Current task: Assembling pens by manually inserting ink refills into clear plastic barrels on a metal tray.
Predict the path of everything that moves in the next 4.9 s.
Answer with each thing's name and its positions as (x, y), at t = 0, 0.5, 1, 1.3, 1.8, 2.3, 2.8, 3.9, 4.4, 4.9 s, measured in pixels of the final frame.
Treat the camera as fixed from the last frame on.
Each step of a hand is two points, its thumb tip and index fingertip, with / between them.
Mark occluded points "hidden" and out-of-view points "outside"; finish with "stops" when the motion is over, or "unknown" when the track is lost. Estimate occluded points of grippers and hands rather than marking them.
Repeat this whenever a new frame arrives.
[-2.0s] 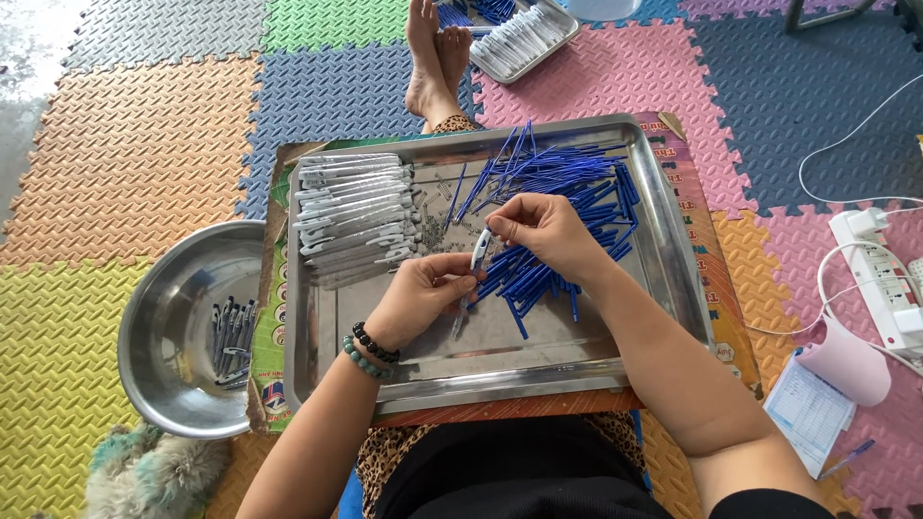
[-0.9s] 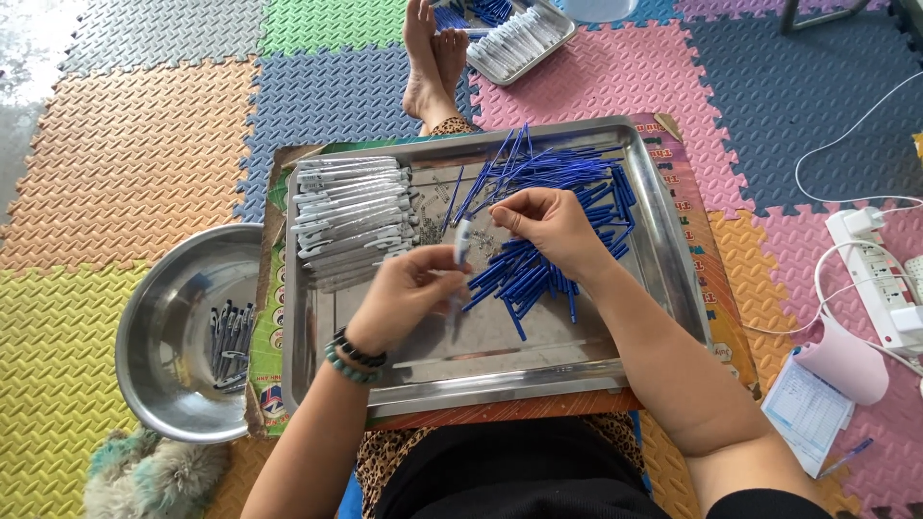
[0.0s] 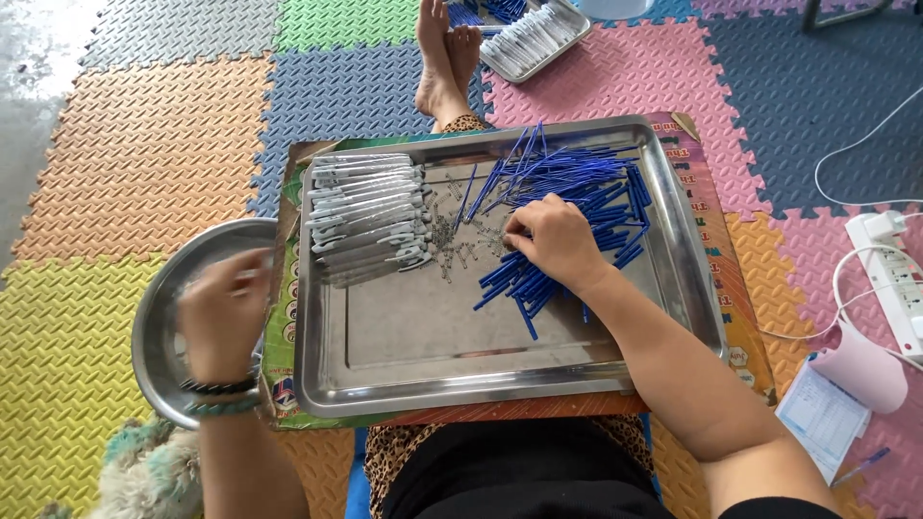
clear pen barrel with white clip: hidden (373, 271) (481, 274) (480, 277) (475, 282) (471, 283) (470, 284) (475, 289) stops
thin blue ink refill: hidden hidden hidden hidden hidden (528, 200) (516, 215) hidden hidden hidden
blue plastic pen tube: hidden hidden hidden hidden hidden hidden hidden (545, 225) (520, 227) (518, 236)
left hand: (266, 271)/(265, 251) (381, 276)/(384, 260) (492, 274)/(493, 248) (488, 276)/(489, 251) (483, 277)/(483, 253) (484, 279)/(479, 243) (482, 279)/(479, 244) (484, 285)/(483, 247) (485, 292)/(487, 237) (484, 295)/(488, 241)
right hand: (508, 238)/(509, 232) (509, 220)/(505, 215) (509, 209)/(515, 194) (494, 228)/(496, 217) (545, 207)/(543, 204) (528, 197)/(524, 199) (529, 202)/(523, 200) (534, 243)/(542, 231) (501, 237)/(500, 229) (501, 246)/(499, 238)

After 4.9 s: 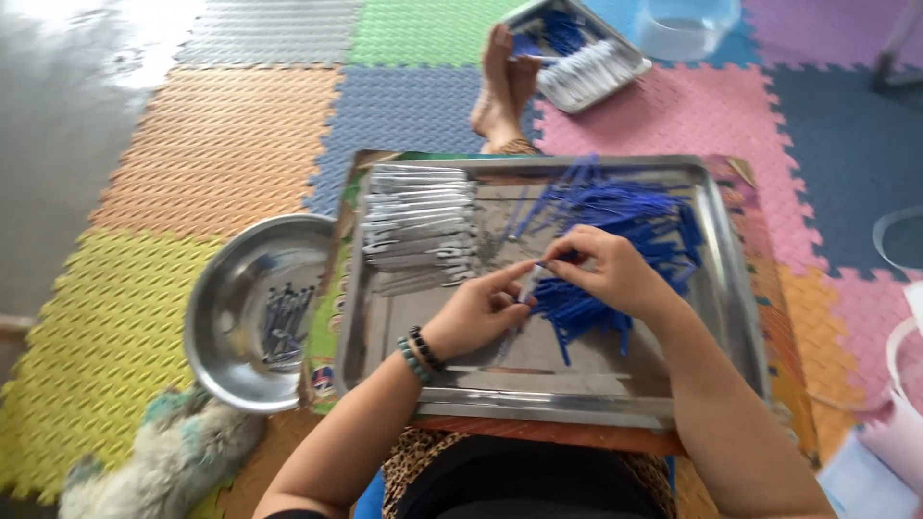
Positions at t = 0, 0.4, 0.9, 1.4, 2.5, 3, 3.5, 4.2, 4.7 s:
blue plastic pen tube: (565, 259) (556, 252) (552, 249) (552, 253) (542, 261) hidden hidden hidden hidden
right hand: (548, 267)/(547, 259) (553, 276)/(547, 235) (546, 270)/(544, 229) (555, 244)/(557, 221) (549, 249)/(540, 250) (550, 251)/(539, 252) (547, 258)/(538, 257) (546, 247)/(541, 253) (548, 255)/(542, 252)

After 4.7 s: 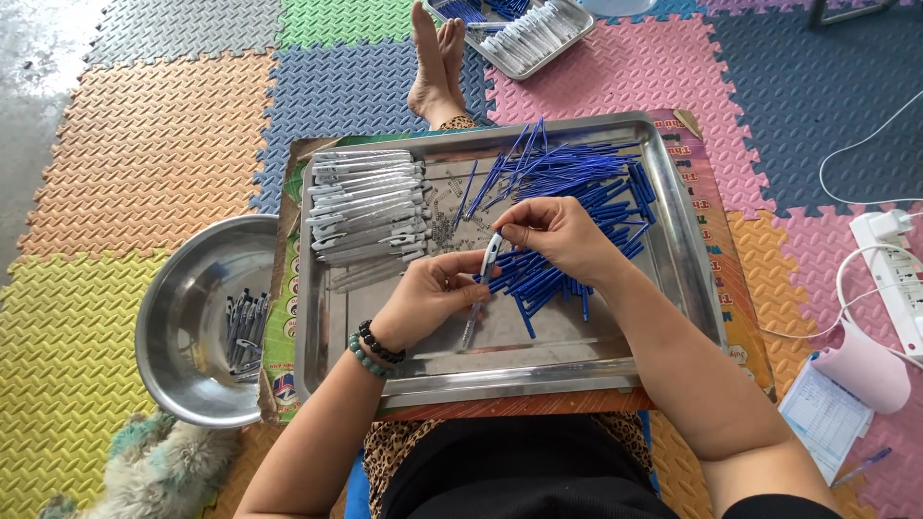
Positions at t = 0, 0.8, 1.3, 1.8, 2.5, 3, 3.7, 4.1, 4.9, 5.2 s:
clear pen barrel with white clip: (480, 288) (472, 278) (469, 286) (465, 287) (188, 276) hidden hidden hidden hidden hidden
clear pen barrel with white clip: hidden hidden hidden hidden hidden hidden (383, 271) (430, 250) (468, 280) (468, 279)
left hand: (495, 291)/(496, 252) (486, 272)/(487, 242) (484, 275)/(485, 248) (476, 262)/(483, 241) (196, 274)/(183, 258) (414, 293)/(413, 268) (403, 272)/(396, 264) (436, 242)/(432, 203) (477, 273)/(487, 241) (476, 273)/(489, 221)
right hand: (499, 229)/(494, 227) (496, 218)/(491, 212) (492, 229)/(495, 237) (498, 220)/(493, 213) (493, 239)/(495, 232) (488, 247)/(494, 240) (502, 234)/(504, 229) (507, 219)/(498, 212) (501, 231)/(488, 225) (513, 215)/(509, 194)

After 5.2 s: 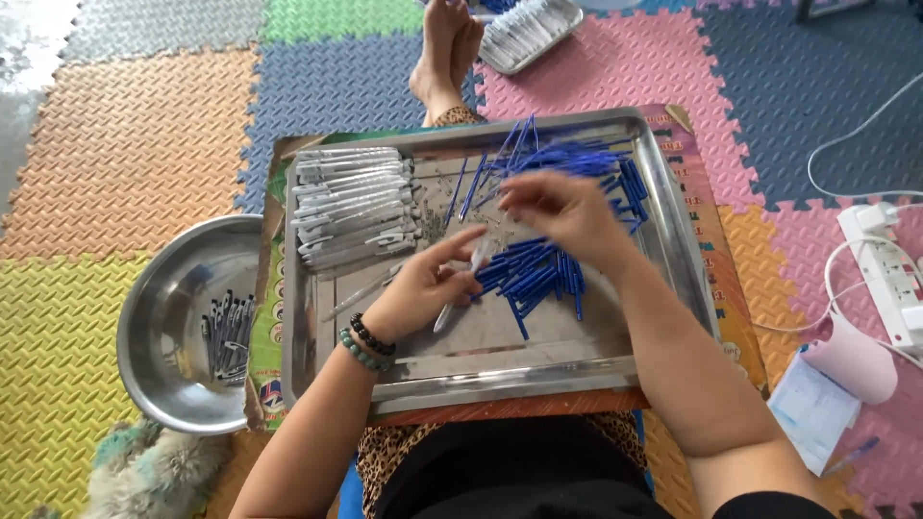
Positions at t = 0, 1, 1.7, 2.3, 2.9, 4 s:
clear pen barrel with white clip: (460, 284) (456, 281) (455, 285) (461, 291) (460, 310) (468, 297)
thin blue ink refill: hidden hidden (539, 204) (506, 228) (519, 246) (491, 242)
left hand: (469, 277)/(481, 224) (457, 267)/(465, 219) (458, 269)/(468, 221) (465, 278)/(477, 231) (470, 300)/(494, 267) (472, 281)/(488, 244)
right hand: (506, 218)/(501, 197) (526, 210)/(534, 206) (523, 220)/(528, 214) (486, 236)/(485, 229) (492, 264)/(488, 251) (493, 222)/(493, 215)

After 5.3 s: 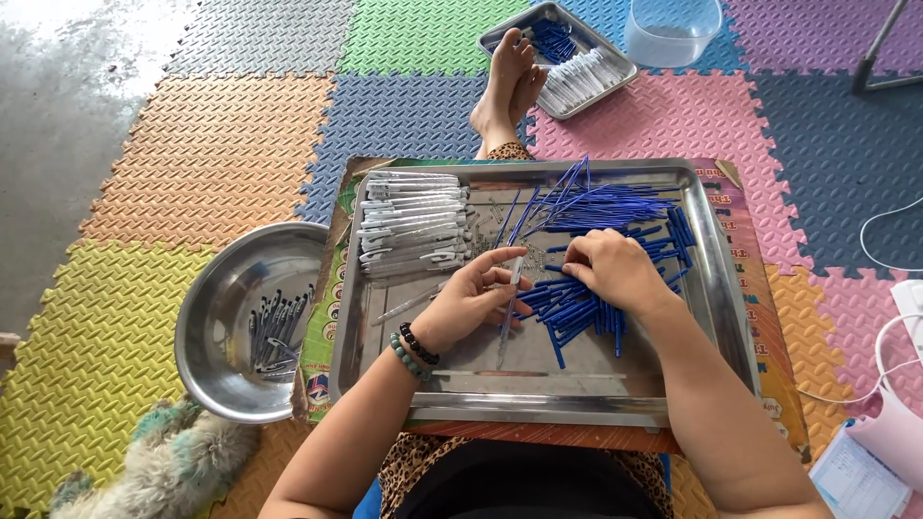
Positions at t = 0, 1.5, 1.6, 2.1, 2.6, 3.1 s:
right hand: (566, 268)/(567, 263) (558, 270)/(563, 268) (560, 269)/(566, 267) (585, 244)/(586, 240) (588, 252)/(587, 250) (594, 252)/(598, 252)

